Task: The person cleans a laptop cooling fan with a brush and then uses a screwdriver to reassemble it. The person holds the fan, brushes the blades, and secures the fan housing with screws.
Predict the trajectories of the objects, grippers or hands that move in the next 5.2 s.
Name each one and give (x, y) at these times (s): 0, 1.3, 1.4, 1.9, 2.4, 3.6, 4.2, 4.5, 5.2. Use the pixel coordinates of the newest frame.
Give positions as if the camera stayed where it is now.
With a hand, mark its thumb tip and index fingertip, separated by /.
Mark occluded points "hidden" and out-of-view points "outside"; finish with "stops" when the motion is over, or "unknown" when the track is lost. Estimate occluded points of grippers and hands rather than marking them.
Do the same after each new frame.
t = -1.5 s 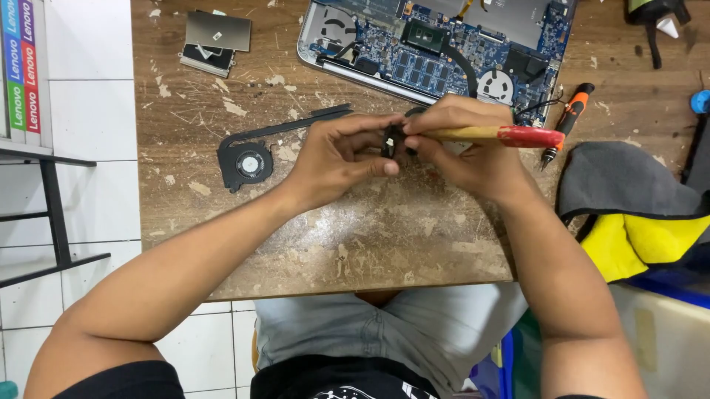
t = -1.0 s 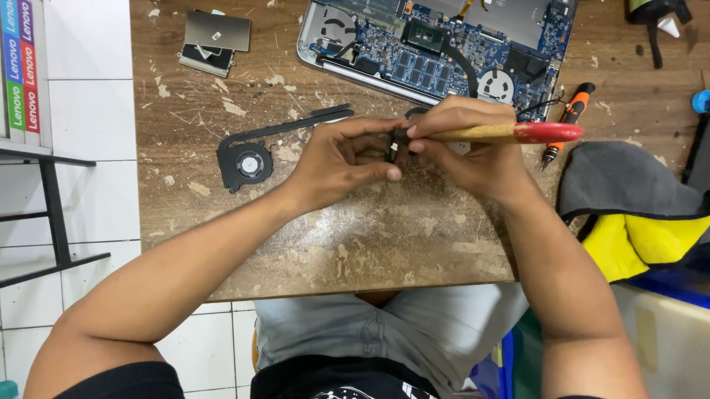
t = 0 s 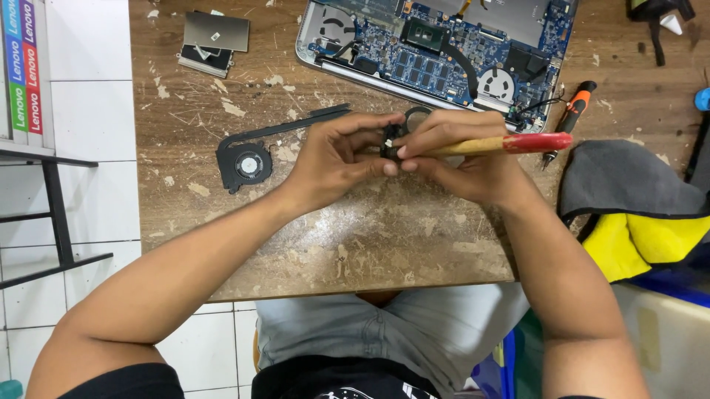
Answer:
small silver and black cooling fan: (389, 142) (390, 144) (390, 142) (390, 143) (385, 141) (383, 139) (375, 145) (380, 148) (377, 140)
wooden paintbrush with red handle tip: (481, 145) (483, 156) (480, 154) (484, 147) (484, 150) (492, 126) (478, 134) (468, 120) (452, 172)
left hand: (398, 170)/(401, 117) (397, 163)/(401, 122) (394, 157)/(398, 119) (398, 165)/(400, 124) (394, 151)/(399, 116) (402, 171)/(395, 111) (388, 169)/(395, 105) stops
right hand: (397, 162)/(397, 160) (405, 156)/(405, 156) (404, 151)/(404, 151) (404, 150)/(407, 150) (407, 153)/(409, 152) (419, 121)/(420, 114) (403, 144)/(405, 136) (410, 120)/(412, 113) (394, 157)/(399, 159)

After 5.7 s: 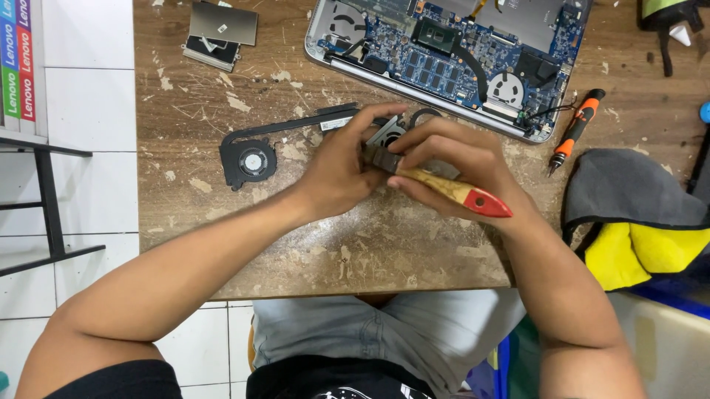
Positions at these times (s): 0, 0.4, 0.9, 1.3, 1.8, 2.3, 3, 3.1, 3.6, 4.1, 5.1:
wooden paintbrush with red handle tip: (438, 184) (467, 139) (455, 157) (451, 171) (476, 136) (472, 135) (464, 154) stops
left hand: (383, 177)/(408, 108) (392, 168)/(404, 106) (392, 166)/(403, 104) (395, 162)/(386, 86) (387, 151)/(394, 90) (387, 165)/(404, 97) (379, 166)/(393, 96) stops
right hand: (395, 181)/(404, 171) (425, 123)/(441, 118) (410, 141)/(420, 141) (397, 165)/(414, 156) (428, 118)/(446, 109) (426, 116)/(443, 110) (418, 135)/(428, 132) (418, 137)/(429, 133) (416, 143)/(426, 140) (419, 137)/(428, 134) (421, 135)/(429, 134)

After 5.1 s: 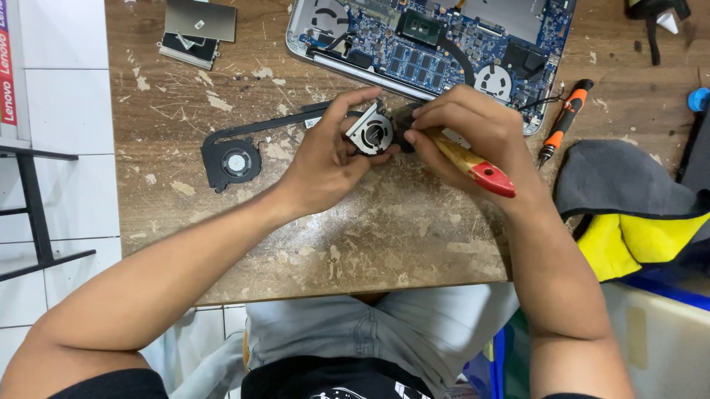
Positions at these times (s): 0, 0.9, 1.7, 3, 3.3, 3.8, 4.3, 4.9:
wooden paintbrush with red handle tip: (455, 154) (445, 171) (450, 167) (451, 163) (451, 162) (450, 162) (443, 169) (444, 165)
left hand: (369, 163)/(381, 96) (369, 163)/(381, 97) (371, 163)/(383, 95) (362, 174)/(384, 101) (359, 171)/(378, 99) stops
right hand: (409, 132)/(416, 131) (397, 156)/(406, 148) (395, 157)/(405, 149) (401, 146)/(403, 145) (400, 144)/(402, 143) (400, 145)/(401, 144) (392, 160)/(391, 157) (395, 151)/(395, 148)

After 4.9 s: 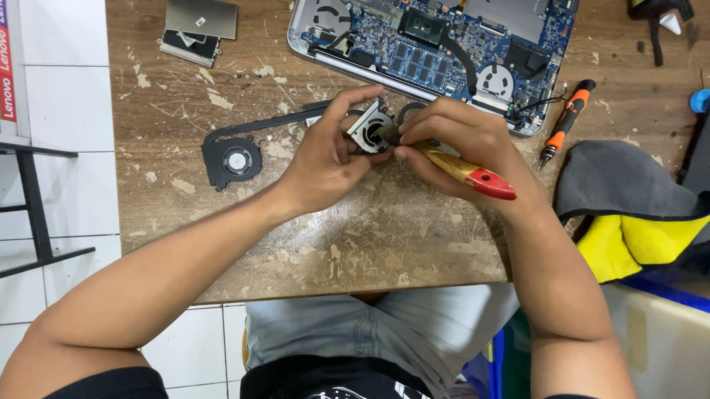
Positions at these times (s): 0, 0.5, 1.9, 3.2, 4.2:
wooden paintbrush with red handle tip: (448, 164) (450, 167) (438, 172) (436, 177) (462, 144)
left hand: (356, 169)/(381, 94) (358, 169)/(383, 93) (359, 173)/(384, 99) (361, 176)/(390, 101) (372, 167)/(387, 91)
right hand: (399, 150)/(399, 147) (397, 153)/(399, 149) (389, 162)/(388, 157) (386, 164)/(387, 159) (409, 133)/(414, 133)

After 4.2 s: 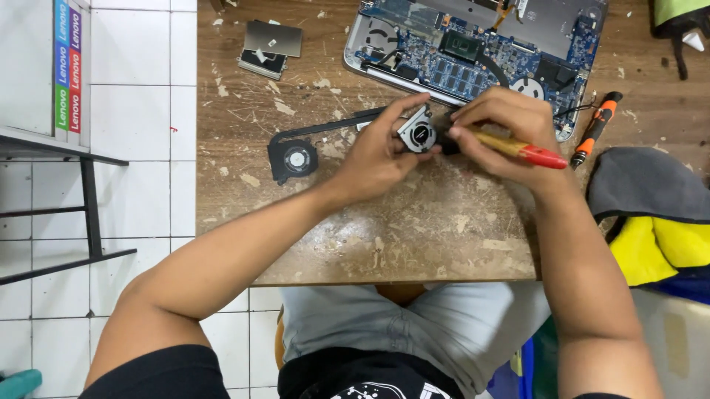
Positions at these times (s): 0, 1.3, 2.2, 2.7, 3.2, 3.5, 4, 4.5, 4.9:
small silver and black cooling fan: (418, 132) (434, 145) (436, 149) (433, 153) (431, 157) (430, 160) (440, 153) stops
wooden paintbrush with red handle tip: (499, 143) (498, 135) (503, 152) (482, 160) (491, 157) (495, 166) (512, 151) (513, 140) (502, 143)
left hand: (415, 164)/(431, 96) (432, 121)/(446, 121) (432, 118)/(452, 119) (426, 119)/(456, 122) (425, 121)/(453, 124) (425, 121)/(455, 126) (425, 118)/(453, 120) (429, 117)/(450, 118) (416, 112)/(451, 116)
right hand: (451, 133)/(455, 133) (449, 129)/(469, 141) (443, 150)/(456, 146) (426, 166)/(439, 156) (433, 162)/(437, 157) (432, 168)/(438, 160) (447, 133)/(462, 144) (446, 124)/(463, 136) (450, 119)/(461, 131)

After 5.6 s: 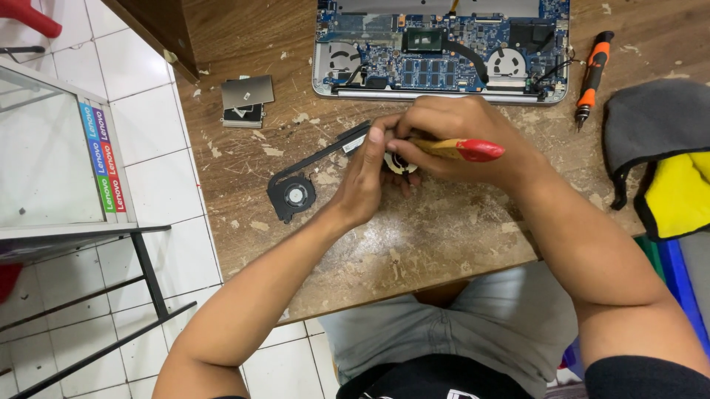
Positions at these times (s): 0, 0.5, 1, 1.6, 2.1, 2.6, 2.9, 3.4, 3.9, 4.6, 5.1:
small silver and black cooling fan: (399, 156) (399, 162) (400, 161) (399, 160) (401, 155) (399, 151) (399, 154) (398, 151) (387, 149) (393, 146) (391, 144)
wooden paintbrush with red handle tip: (445, 147) (447, 153) (443, 151) (443, 152) (453, 145) (449, 134) (455, 142) (455, 130) (426, 160) (444, 137) (437, 135)
left hand: (368, 129)/(411, 120) (370, 136)/(412, 124) (370, 135)/(411, 125) (368, 136)/(409, 127) (360, 131)/(406, 120) (356, 127)/(400, 117) (357, 127)/(401, 119) (362, 127)/(403, 118) (348, 129)/(390, 111) (352, 129)/(394, 113) (360, 129)/(395, 115)
right hand: (391, 145)/(400, 143) (388, 153)/(396, 155) (392, 155)/(394, 151) (393, 158)/(396, 154) (395, 140)/(399, 143) (407, 120)/(412, 125) (396, 132)/(405, 136) (398, 144)/(418, 130) (383, 164)/(391, 164) (399, 131)/(407, 138) (395, 133)/(405, 132)

